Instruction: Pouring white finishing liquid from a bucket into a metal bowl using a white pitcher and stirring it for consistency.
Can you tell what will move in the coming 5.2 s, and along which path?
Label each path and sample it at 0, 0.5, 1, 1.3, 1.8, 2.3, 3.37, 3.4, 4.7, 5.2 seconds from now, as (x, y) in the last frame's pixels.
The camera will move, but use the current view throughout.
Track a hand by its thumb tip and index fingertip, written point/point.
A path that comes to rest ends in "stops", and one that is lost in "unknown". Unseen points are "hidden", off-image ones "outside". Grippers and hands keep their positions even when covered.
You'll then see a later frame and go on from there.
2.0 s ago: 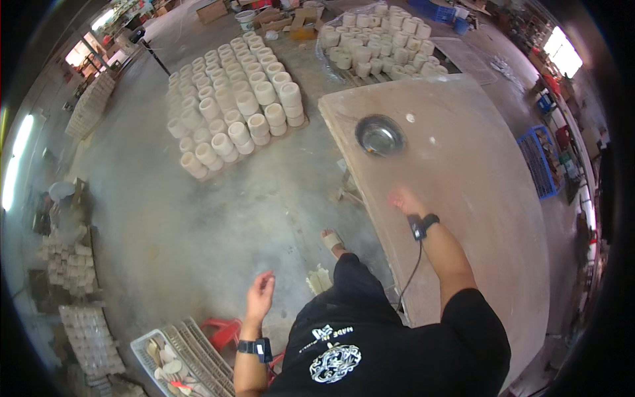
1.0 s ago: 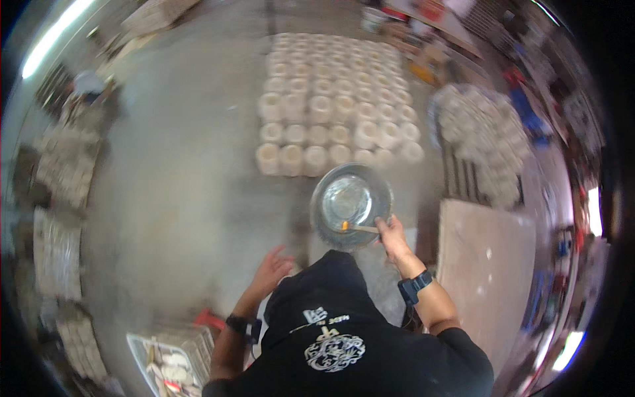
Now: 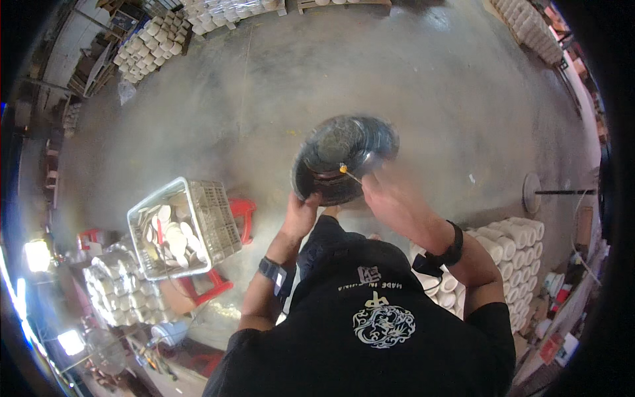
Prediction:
metal bowl: (344, 159) (199, 59) (160, 50) (154, 52) (130, 74) (110, 103) (86, 116) (86, 117) (68, 134) (65, 136)
small orange-tipped brush: (350, 175) (335, 35) (234, 36) (213, 37) (164, 51) (136, 75) (103, 96) (102, 97) (75, 126) (71, 134)
left hand: (318, 195)/(319, 177) (225, 100)/(217, 87) (192, 77)/(192, 70) (180, 75)/(185, 69) (148, 84)/(154, 75) (133, 103)/(137, 104) (101, 117)/(104, 115) (100, 118)/(103, 116) (78, 133)/(79, 132) (73, 139)/(75, 137)
right hand: (375, 193)/(375, 187) (311, 46)/(310, 55) (219, 50)/(221, 52) (202, 54)/(205, 55) (157, 69)/(160, 69) (135, 86)/(138, 85) (103, 106)/(105, 103) (102, 107)/(104, 105) (76, 125)/(75, 126) (72, 132)/(71, 132)

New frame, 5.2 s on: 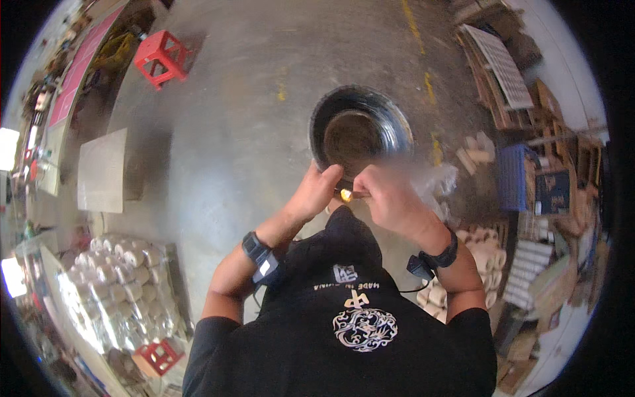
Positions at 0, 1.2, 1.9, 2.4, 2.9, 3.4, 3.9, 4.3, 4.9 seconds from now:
metal bowl: (360, 134) (323, 29) outside outside outside outside outside outside outside
small orange-tipped brush: (353, 195) outside outside outside outside outside outside outside outside
left hand: (338, 169)/(344, 178) (298, 34)/(307, 27) outside outside outside outside outside outside outside
right hand: (363, 194)/(365, 189) outside outside outside outside outside outside outside outside

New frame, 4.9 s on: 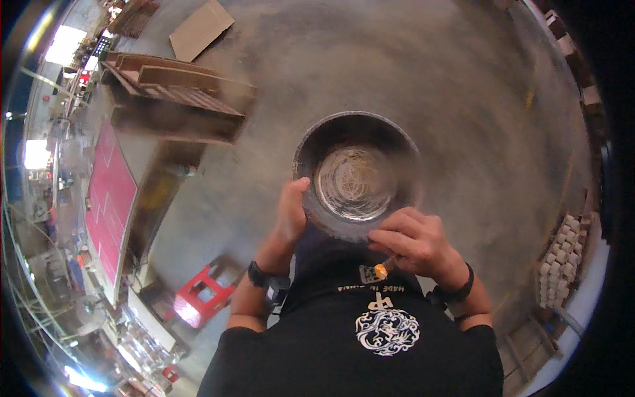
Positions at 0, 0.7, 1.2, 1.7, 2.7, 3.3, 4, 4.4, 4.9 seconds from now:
metal bowl: (357, 177) (355, 58) (293, 24) outside outside outside outside outside outside
small orange-tipped brush: (386, 266) (364, 73) (304, 11) outside outside outside outside outside outside
left hand: (304, 181)/(318, 186) (309, 64)/(320, 67) (269, 39)/(273, 40) (276, 0)/(280, 1) outside outside outside outside outside
right hand: (380, 244)/(380, 237) (357, 68)/(355, 54) (309, 11)/(300, 8) outside outside outside outside outside outside

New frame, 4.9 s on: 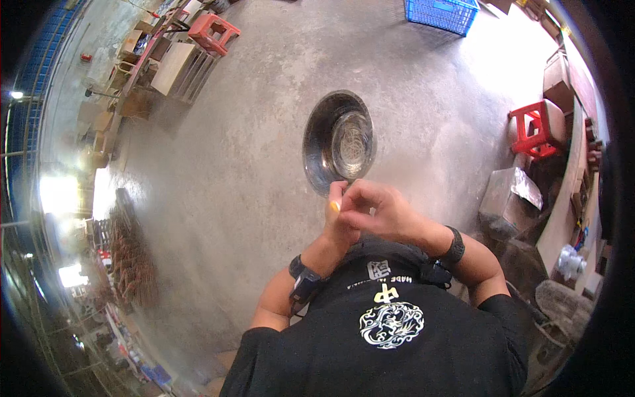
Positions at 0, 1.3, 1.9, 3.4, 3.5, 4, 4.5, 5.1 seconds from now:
metal bowl: (339, 142) (340, 6) outside outside outside outside outside outside
small orange-tipped brush: (337, 208) (342, 24) outside outside outside outside outside outside
left hand: (345, 181)/(361, 189) (336, 26)/(347, 35) (337, 3)/(344, 9) outside outside outside outside outside
right hand: (346, 218)/(345, 209) (350, 14)/(350, 9) outside outside outside outside outside outside

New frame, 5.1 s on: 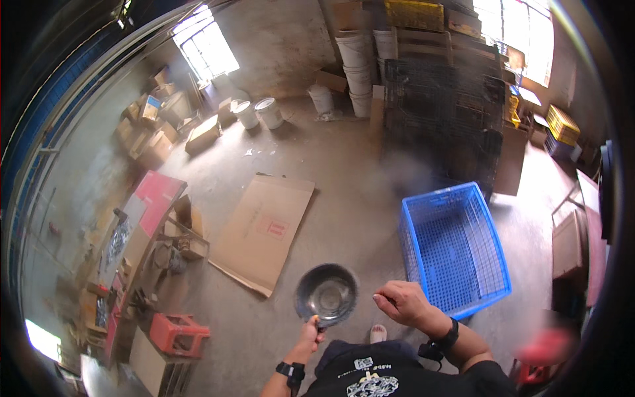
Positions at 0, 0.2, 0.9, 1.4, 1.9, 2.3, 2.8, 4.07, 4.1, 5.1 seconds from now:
metal bowl: (326, 295) (302, 283) (317, 212) (291, 212) (282, 160) (268, 141) (237, 158) (213, 135) (212, 135) (227, 130)
small orange-tipped brush: (317, 323) (303, 305) hidden hidden hidden hidden hidden (206, 132) (204, 133) (219, 130)
white bucket lid with grey cap: (265, 103) (265, 103) (265, 103) (265, 103) (265, 103) (265, 103) (265, 103) (266, 104) (264, 102) (243, 116)
left hand: (316, 316)/(322, 321) (302, 301)/(309, 306) (314, 221)/(320, 224) (293, 216)/(302, 221) (282, 162)/(288, 166) (265, 145)/(270, 146) (234, 160)/(240, 160) (207, 132)/(208, 133) (205, 133)/(206, 133) (220, 130)/(221, 131)
right hand: (377, 302)/(381, 299) (385, 265)/(388, 264) (421, 228)/(423, 234) (385, 154)/(387, 157) (362, 128)/(364, 131) (336, 131)/(336, 131) (282, 120)/(282, 121) (282, 110)/(283, 111) (281, 108)/(282, 108) (250, 122)/(253, 124)

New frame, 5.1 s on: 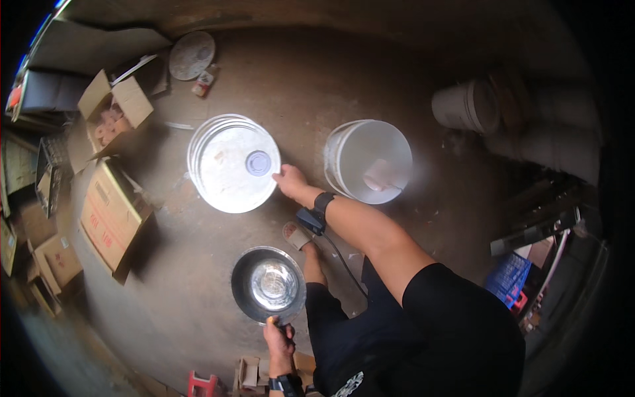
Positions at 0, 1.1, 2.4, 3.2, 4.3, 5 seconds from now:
metal bowl: (268, 285) (308, 268) (300, 286) (304, 274) (358, 199) (413, 161)
small orange-tipped brush: (276, 322) (306, 303) (299, 321) (306, 308) (359, 231) (405, 204)
white pitcher: (379, 176) (371, 174) (358, 160) (349, 169) (432, 178) (474, 189)
left hand: (273, 316)/(279, 318) (302, 298)/(305, 300) (295, 315)/(298, 313) (299, 301)/(302, 301) (353, 217)/(342, 214) (397, 187)/(383, 177)
right hand: (275, 176)/(278, 173) (383, 189)/(381, 187) (353, 169)/(356, 172) (349, 179)/(346, 180) (444, 202)/(442, 203) (469, 220)/(471, 205)

